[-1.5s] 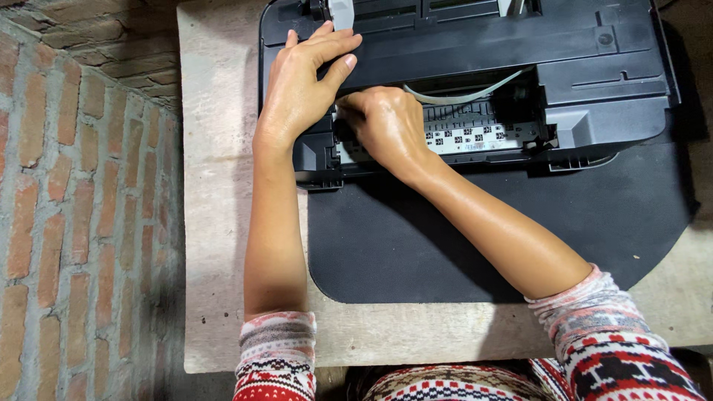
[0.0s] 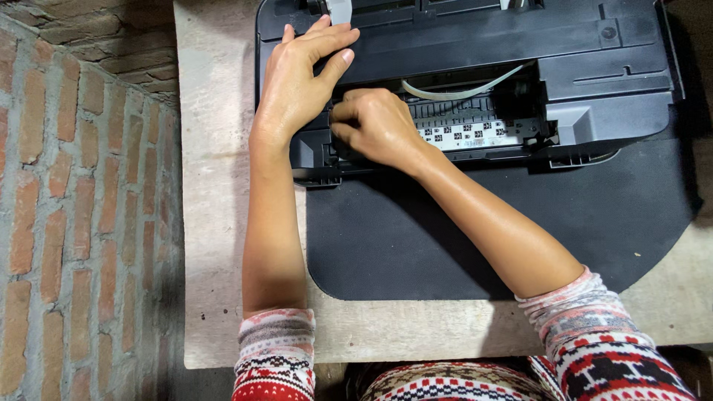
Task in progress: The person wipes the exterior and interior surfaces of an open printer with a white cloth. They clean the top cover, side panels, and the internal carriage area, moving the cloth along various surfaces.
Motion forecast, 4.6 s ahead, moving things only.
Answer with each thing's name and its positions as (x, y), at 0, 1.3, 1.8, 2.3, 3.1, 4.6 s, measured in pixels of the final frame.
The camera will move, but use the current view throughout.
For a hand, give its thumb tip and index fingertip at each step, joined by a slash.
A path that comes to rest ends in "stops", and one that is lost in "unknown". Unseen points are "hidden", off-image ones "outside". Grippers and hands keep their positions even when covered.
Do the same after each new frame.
small white cloth: hidden (358, 108) (378, 118) (387, 116) (412, 111) (434, 100)
left hand: (349, 52)/(354, 34) (351, 53)/(355, 32) (352, 61)/(362, 69) (385, 71)/(414, 62) (414, 108)/(421, 90) (409, 84)/(411, 36)
right hand: (334, 130)/(335, 122) (368, 111)/(375, 106) (384, 121)/(393, 116) (395, 119)/(405, 110) (415, 113)/(424, 104) (418, 135)/(434, 113)

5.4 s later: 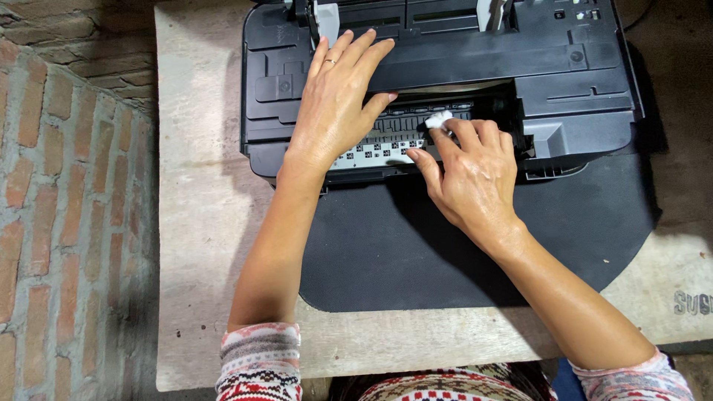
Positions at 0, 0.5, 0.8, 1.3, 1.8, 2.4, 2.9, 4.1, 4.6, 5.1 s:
small white cloth: (438, 119) (457, 114) (463, 113) hidden hidden hidden (455, 134) (451, 129) (425, 155) (414, 148)
left hand: (391, 95)/(387, 40) (390, 95)/(388, 41) (390, 95)/(387, 40) (389, 94)/(386, 39) (390, 96)/(386, 44) (387, 98)/(384, 47) (392, 95)/(388, 40) (381, 103)/(368, 45) (377, 104)/(364, 45) (375, 105)/(364, 46)
right hand: (410, 152)/(434, 129) (418, 151)/(451, 130) (420, 154)/(457, 134) (490, 126)/(497, 136) (479, 134)/(501, 129) (470, 121)/(477, 112) (459, 130)/(465, 126) (459, 132)/(452, 116) (434, 150)/(425, 142) (421, 146)/(415, 135)

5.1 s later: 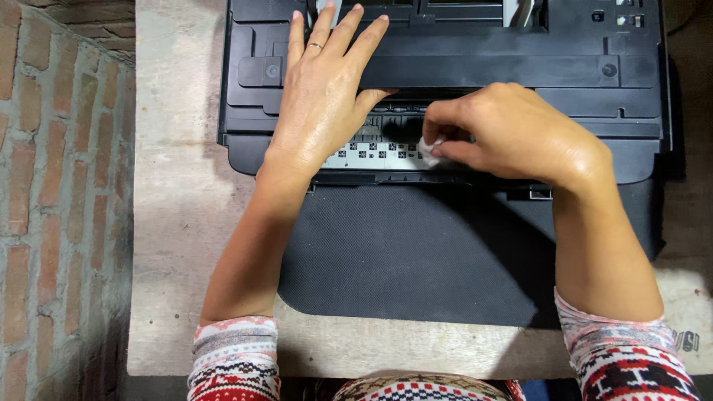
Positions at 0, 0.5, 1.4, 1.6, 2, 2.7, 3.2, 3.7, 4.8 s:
small white cloth: (429, 151) (411, 147) (392, 150) (384, 163) (380, 144) (378, 151) (375, 149) (384, 146) (415, 113)
left hand: (387, 92)/(383, 18) (388, 90)/(381, 17) (385, 89)/(378, 17) (383, 89)/(379, 15) (386, 88)/(378, 15) (379, 88)/(379, 17) (383, 91)/(379, 20) (385, 92)/(385, 14) (393, 128)/(406, 107)
right hand: (438, 151)/(432, 136) (420, 145)/(413, 132) (398, 148)/(393, 133) (393, 167)/(384, 151) (388, 144)/(384, 133) (386, 152)/(383, 135) (386, 144)/(383, 146) (398, 164)/(382, 124) (438, 98)/(427, 92)

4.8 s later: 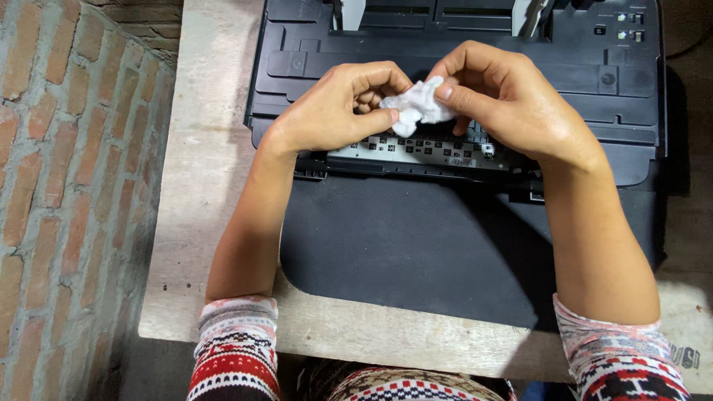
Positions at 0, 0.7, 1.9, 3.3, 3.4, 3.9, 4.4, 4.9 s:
small white cloth: (418, 106) (405, 87) (419, 62) (393, 113) (378, 138) (375, 135) (353, 144) (348, 140)
left hand: (397, 119)/(410, 102) (398, 100)/(406, 86) (368, 77)/(391, 65) (382, 74)/(386, 48) (388, 78)/(392, 64) (383, 78)/(384, 50) stops
right hand: (437, 92)/(429, 88) (414, 101)/(422, 66) (434, 64)/(437, 58) (405, 114)/(400, 103) (393, 139)/(386, 126) (393, 139)/(381, 132) (369, 150)/(358, 141) (365, 142)/(359, 133)

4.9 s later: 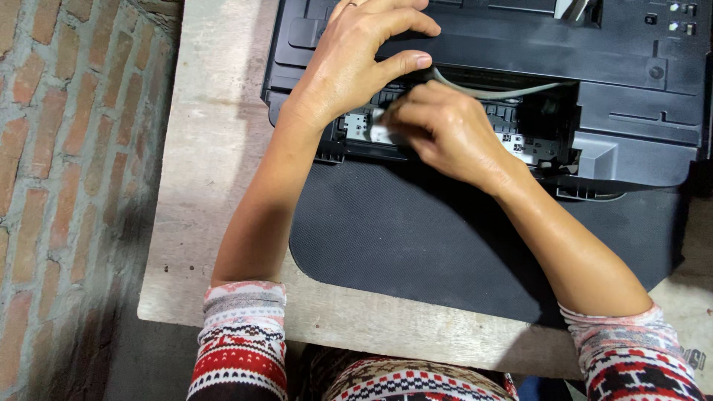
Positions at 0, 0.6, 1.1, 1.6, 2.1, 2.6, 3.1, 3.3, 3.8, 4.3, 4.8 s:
small white cloth: (380, 127) (377, 113) (372, 115) (364, 123) (358, 115) (355, 116) (350, 131) (355, 119) (350, 131) (360, 115) (362, 117)
right hand: (398, 130)/(392, 121) (395, 118)/(385, 106) (386, 123)/(381, 110) (378, 126)/(369, 115) (372, 111)/(365, 101) (368, 112)/(362, 100) (361, 129)/(357, 120) (374, 119)/(364, 108) (361, 128)/(352, 118) (376, 113)/(369, 100) (382, 114)/(374, 104)

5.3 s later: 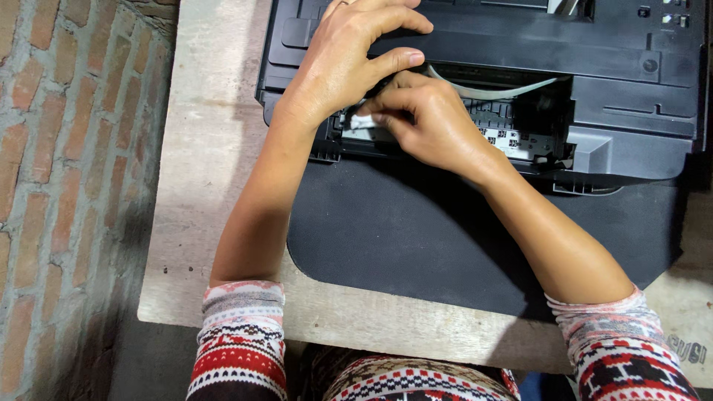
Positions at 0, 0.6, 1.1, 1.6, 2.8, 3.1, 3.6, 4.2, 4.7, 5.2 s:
small white cloth: (362, 120) (374, 145) (355, 142) (384, 145) (447, 131) (430, 151) (442, 151) (457, 150) (478, 154) (494, 134)
left hand: (418, 56)/(422, 25) (420, 59)/(424, 27) (422, 56)/(426, 24) (424, 56)/(425, 26) (433, 55)/(434, 23) (433, 56)/(434, 24) (434, 56)/(436, 25) (433, 57)/(436, 24) (434, 56)/(436, 25) (437, 61)/(440, 30)
right hand: (378, 119)/(364, 112) (389, 148)/(380, 140) (365, 146)/(358, 138) (409, 150)/(394, 142) (469, 140)/(449, 126) (448, 158)/(435, 145) (463, 160)/(446, 148) (479, 157)/(462, 149) (500, 161)/(484, 152) (515, 141)/(503, 128)

